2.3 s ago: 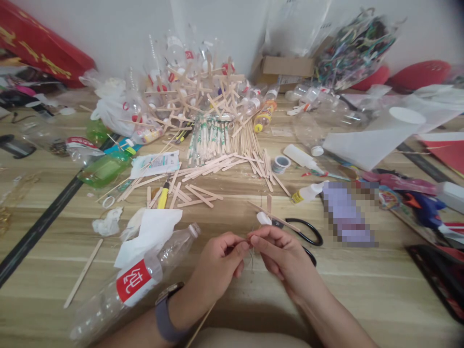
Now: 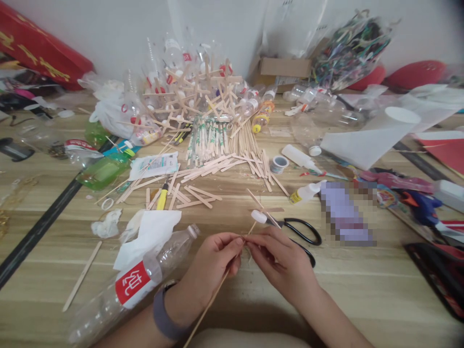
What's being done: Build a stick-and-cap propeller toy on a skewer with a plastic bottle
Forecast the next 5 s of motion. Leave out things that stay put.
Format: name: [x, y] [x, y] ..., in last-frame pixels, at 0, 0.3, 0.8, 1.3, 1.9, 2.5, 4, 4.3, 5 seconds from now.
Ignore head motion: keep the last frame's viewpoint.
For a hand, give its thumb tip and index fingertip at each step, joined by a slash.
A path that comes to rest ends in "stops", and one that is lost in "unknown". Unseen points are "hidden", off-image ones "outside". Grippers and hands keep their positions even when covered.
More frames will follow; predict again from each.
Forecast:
wooden skewer with white cap and stick propeller: [246, 238] [247, 237] [244, 236] [245, 240] [237, 247] [238, 249] [238, 254] stops
thin beige string: [248, 249] [245, 250] [246, 250] [245, 248] [239, 241] [235, 239] [241, 255] stops
left hand: [249, 238]/[247, 255] [249, 239]/[248, 252] [244, 235]/[247, 247] [237, 236]/[243, 243] [231, 228]/[236, 236] [228, 230]/[228, 237] [243, 245]/[234, 265] [241, 248]/[228, 265] unknown
right hand: [253, 244]/[240, 241] [250, 246]/[242, 242] [255, 243]/[247, 242] [256, 244]/[247, 244] [250, 251]/[241, 252] [250, 252]/[241, 252] [249, 253]/[245, 263] [247, 249]/[246, 260] [251, 248]/[247, 260]

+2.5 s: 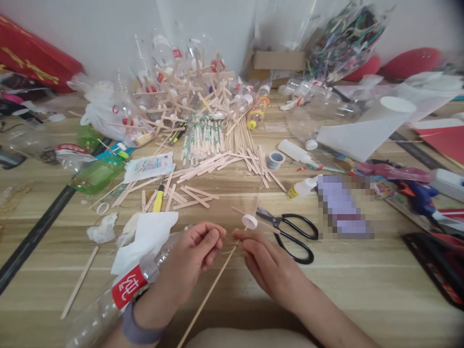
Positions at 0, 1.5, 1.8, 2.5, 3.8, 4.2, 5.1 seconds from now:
wooden skewer with white cap and stick propeller: [235, 248] [235, 253] [234, 255] [236, 257] [234, 262] [233, 258] [235, 254]
thin beige string: [231, 238] [238, 254] [238, 253] [239, 255] [234, 252] [233, 249] [235, 243]
left hand: [224, 230]/[224, 236] [240, 243]/[231, 264] [238, 247]/[225, 265] unknown
right hand: [248, 250]/[238, 251] [246, 251]/[242, 262] [244, 248]/[243, 258] [247, 247]/[244, 259] [241, 246]/[237, 256] [241, 243]/[238, 254] [239, 237]/[239, 246]

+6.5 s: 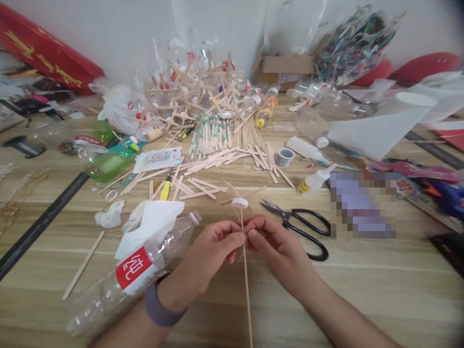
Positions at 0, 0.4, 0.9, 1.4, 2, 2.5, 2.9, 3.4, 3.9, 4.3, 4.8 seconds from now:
wooden skewer with white cap and stick propeller: [244, 244] [241, 245] [241, 253] [241, 255] [235, 244] [244, 247] [234, 249] [249, 270] [223, 256] [223, 255] [244, 254]
thin beige string: [242, 238] [253, 218] [243, 209] [249, 199] [258, 203] [244, 230] [240, 213] [251, 224] [245, 227] [249, 255] [244, 231]
left hand: [247, 233]/[241, 247] [246, 235]/[240, 247] [249, 246]/[237, 258] [248, 245]/[235, 258] [235, 221]/[228, 236] [245, 225]/[234, 240] [238, 221]/[225, 237] [263, 267]/[247, 271] [235, 239]/[222, 248] [233, 223]/[228, 234] [243, 225]/[233, 244]
right hand: [248, 229]/[247, 237] [271, 206]/[262, 209] [246, 186]/[243, 189] [267, 166]/[259, 163] [284, 183]/[281, 189] [252, 215]/[241, 207] [249, 214]/[249, 219] [250, 196]/[250, 196] [266, 210]/[267, 215] [280, 253]/[277, 258] [247, 232]/[247, 238]

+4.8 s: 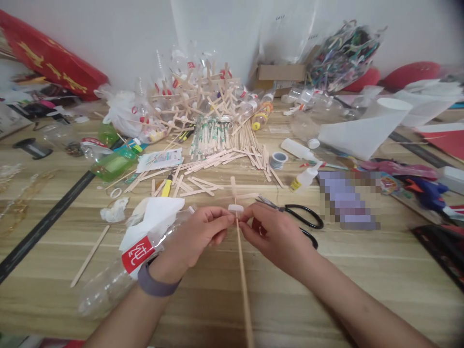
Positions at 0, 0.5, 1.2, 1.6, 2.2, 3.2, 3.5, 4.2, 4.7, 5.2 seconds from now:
wooden skewer with white cap and stick propeller: [239, 242] [242, 239] [223, 246] [225, 244] [227, 240] [229, 237] [229, 235] [233, 236] [233, 237] [232, 240]
thin beige string: [239, 221] [234, 226] [232, 234] [234, 234] [234, 231] [232, 233] [233, 229] [239, 242] [237, 239] [237, 236]
left hand: [238, 215]/[229, 232] [235, 216]/[231, 232] [234, 232]/[235, 236] [235, 233]/[234, 236] [228, 230]/[229, 236] [227, 225]/[230, 233] [224, 227]/[229, 229] [230, 224]/[233, 230] [230, 227]/[232, 232] [226, 231]/[229, 237]
right hand: [242, 223]/[243, 228] [240, 233]/[238, 239] [240, 230]/[238, 235] [244, 228]/[243, 232] [245, 231]/[247, 234] [246, 236]/[244, 244] [243, 221]/[239, 225] [241, 218]/[235, 222] [241, 219]/[235, 224] [241, 223]/[234, 226]

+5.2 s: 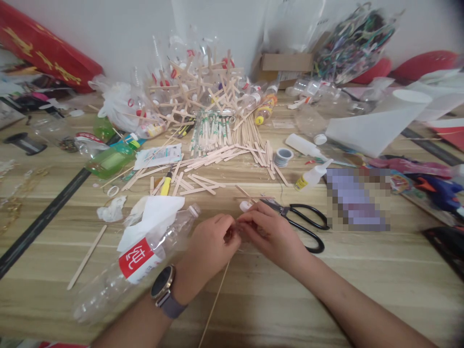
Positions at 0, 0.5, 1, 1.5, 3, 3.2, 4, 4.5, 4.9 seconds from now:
thin beige string: [239, 238] [239, 236] [239, 238] [238, 237] [238, 235] [239, 232] [233, 251] [238, 241] [242, 245]
left hand: [228, 231]/[231, 238] [234, 233]/[237, 238] [234, 230]/[238, 236] [234, 226]/[235, 239] [233, 224]/[236, 226] [237, 228]/[238, 232] [236, 225]/[233, 237] [228, 227]/[235, 228] [233, 226]/[239, 223]
right hand: [244, 224]/[237, 227] [244, 229]/[242, 235] [245, 227]/[241, 233] [245, 228]/[240, 232] [245, 224]/[245, 230] [242, 223]/[243, 230] [243, 223]/[244, 231] stops

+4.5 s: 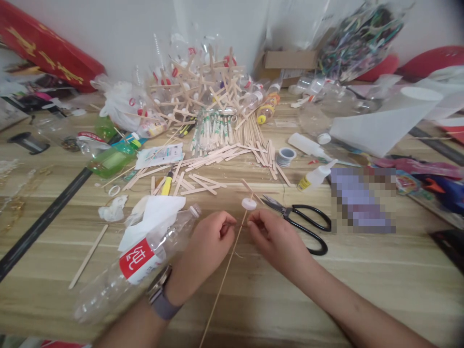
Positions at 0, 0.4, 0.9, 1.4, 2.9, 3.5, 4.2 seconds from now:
left hand: [229, 228]/[236, 229] [234, 226]/[241, 224] [229, 233]/[238, 239] [233, 232]/[237, 239] [235, 225]/[236, 234] [235, 227]/[236, 235] [235, 230]/[240, 236]
right hand: [251, 223]/[249, 230] [250, 223]/[248, 232] [247, 223]/[247, 233] [246, 225]/[246, 232] [244, 230]/[246, 243] [249, 232]/[249, 240] [251, 231]/[253, 237]

